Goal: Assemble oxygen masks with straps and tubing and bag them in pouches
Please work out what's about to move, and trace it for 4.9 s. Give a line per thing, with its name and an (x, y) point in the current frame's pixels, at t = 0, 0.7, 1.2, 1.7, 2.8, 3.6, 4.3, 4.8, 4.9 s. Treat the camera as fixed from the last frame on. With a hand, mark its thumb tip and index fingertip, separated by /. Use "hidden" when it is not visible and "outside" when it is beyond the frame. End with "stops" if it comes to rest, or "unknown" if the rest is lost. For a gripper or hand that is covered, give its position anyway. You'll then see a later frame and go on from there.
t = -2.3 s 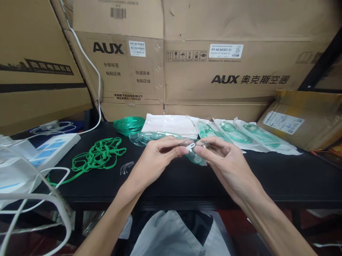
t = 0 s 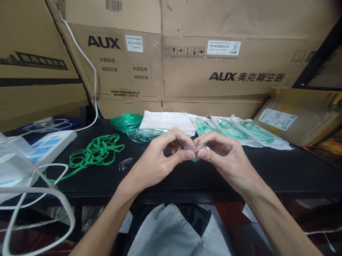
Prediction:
clear green oxygen mask: (195, 154) (194, 156) (194, 158) (184, 153) (180, 163) (179, 164) (179, 163) (200, 157) (203, 157)
metal nose clip: (196, 149) (197, 155) (195, 154) (178, 142) (172, 163) (172, 164) (172, 163) (192, 158) (194, 157)
green elastic strap: hidden hidden hidden hidden (119, 142) (107, 128) (90, 103) (174, 153) (176, 154)
left hand: (196, 153)/(193, 152) (201, 157)/(192, 158) (200, 157)/(192, 157) (184, 144)/(181, 157) (117, 142)/(119, 134) (109, 117)/(109, 115) (97, 105)/(97, 106) (168, 136)/(167, 141) (164, 140)/(162, 145)
right hand: (196, 153)/(196, 151) (195, 156)/(197, 155) (194, 155)/(195, 156) (180, 156)/(178, 140) (185, 168)/(179, 153) (185, 168)/(179, 153) (185, 169)/(179, 153) (203, 161)/(197, 149) (205, 160)/(199, 149)

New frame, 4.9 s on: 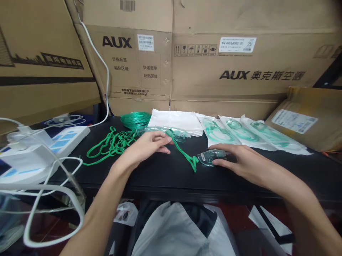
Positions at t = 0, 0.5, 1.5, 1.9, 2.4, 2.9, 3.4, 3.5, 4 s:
clear green oxygen mask: (211, 157) (212, 158) (211, 155) (216, 145) (207, 143) (203, 148) (200, 151) (201, 153) (200, 163)
green elastic strap: (184, 152) (188, 159) (191, 160) (186, 157) (183, 158) (182, 161) (184, 162) stops
left hand: (173, 138)/(171, 143) (179, 156)/(181, 156) (192, 155)/(192, 159) (195, 154)/(194, 155) (199, 154)/(200, 153) (200, 154)/(201, 153) (200, 151)/(198, 153) (201, 152)/(200, 154) (202, 147)/(196, 162)
right hand: (214, 160)/(208, 149) (206, 155)/(198, 151) (199, 152)/(194, 145) (214, 150)/(214, 141) (206, 147)/(206, 139) (202, 149)/(200, 143) (209, 146)/(205, 140) (206, 149)/(203, 149) (204, 151)/(201, 155)

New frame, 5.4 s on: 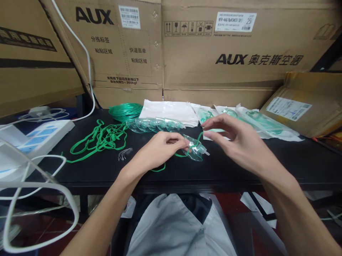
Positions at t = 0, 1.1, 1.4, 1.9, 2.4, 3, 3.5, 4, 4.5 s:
clear green oxygen mask: (194, 149) (200, 134) (200, 133) (198, 134) (200, 130) (195, 131) (195, 131) (196, 137) (199, 142)
green elastic strap: (181, 154) (181, 143) (181, 139) (181, 137) (187, 136) (184, 139) (183, 137) (182, 137) (187, 140)
left hand: (190, 141)/(190, 151) (175, 139)/(173, 144) (186, 129)/(181, 131) (188, 129)/(181, 128) (189, 131)/(184, 132) (186, 125)/(182, 126) (186, 126)/(181, 129) (190, 128)/(186, 130) (194, 132)/(187, 130)
right hand: (205, 134)/(205, 130) (195, 144)/(196, 129) (195, 143)/(206, 125) (194, 140)/(203, 127) (193, 140)/(206, 126) (196, 135)/(202, 128) (199, 132)/(203, 126) (205, 123)/(198, 128) (196, 131)/(195, 133)

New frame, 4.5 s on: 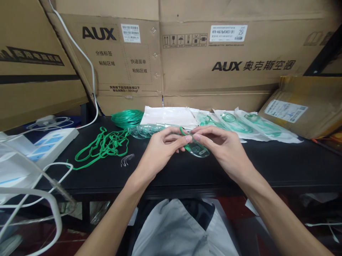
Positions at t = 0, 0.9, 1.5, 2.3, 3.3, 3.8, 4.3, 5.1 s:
clear green oxygen mask: (198, 147) (206, 155) (205, 159) (201, 160) (192, 153) (209, 133) (188, 148) (205, 146)
green elastic strap: (186, 145) (176, 152) (157, 157) (186, 151) (185, 145) (187, 142) (174, 151) (183, 152)
left hand: (193, 137)/(186, 135) (172, 135)/(168, 147) (204, 153)/(203, 149) (197, 153)/(198, 149) (190, 145)/(190, 129) (182, 148)/(185, 121) (231, 158)/(249, 147) (138, 113)/(134, 113)
right hand: (195, 136)/(194, 139) (206, 142)/(207, 148) (202, 145)/(200, 150) (211, 141)/(212, 146) (192, 146)/(193, 150) (203, 128)/(204, 124) (188, 147)/(185, 139) (205, 143)/(200, 138)

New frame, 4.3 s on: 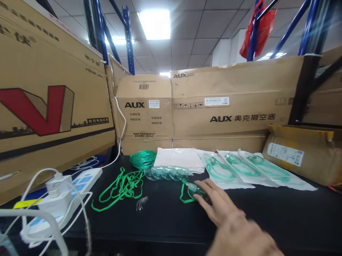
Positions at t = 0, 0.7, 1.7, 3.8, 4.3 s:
clear green oxygen mask: (198, 191) (213, 190) (214, 193) (213, 193) (270, 186)
green elastic strap: (185, 194) (194, 196) (195, 197) (193, 195) (240, 194)
coil of green tubing: hidden (147, 156) (146, 154) (145, 126) (201, 203)
left hand: (237, 204)/(250, 194) (155, 154)/(150, 154) (146, 144)/(145, 148) (144, 117)/(143, 116) (185, 185)/(180, 182)
right hand: (198, 191)/(195, 182) (213, 188)/(209, 181) (212, 189)/(208, 182) (209, 193)/(206, 184) (268, 175)/(269, 172)

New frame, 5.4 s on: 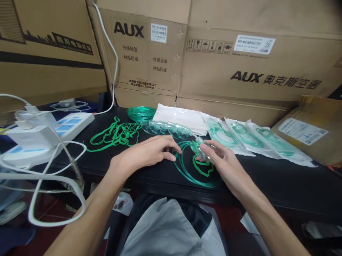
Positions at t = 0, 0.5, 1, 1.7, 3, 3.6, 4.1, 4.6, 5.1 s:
clear green oxygen mask: (205, 152) (206, 151) (238, 140) (215, 164) (216, 159) (217, 154) (217, 152) (222, 161) (222, 161)
green elastic strap: (202, 166) (198, 163) (222, 155) (203, 170) (204, 164) (205, 160) (210, 162) (223, 167) (225, 171)
left hand: (176, 157)/(182, 155) (189, 163)/(187, 166) (188, 161)/(192, 163) (191, 157)/(192, 156) (196, 156)/(200, 155) (197, 151)/(199, 154) (197, 149)/(201, 150) (201, 149)/(203, 149) (201, 151)/(201, 149)
right hand: (202, 144)/(200, 143) (203, 143)/(201, 141) (236, 146)/(238, 135) (205, 166)/(203, 157) (205, 164)/(202, 149) (206, 158)/(202, 148) (205, 153)/(204, 148) (212, 149)/(215, 162) (214, 152)/(223, 166)

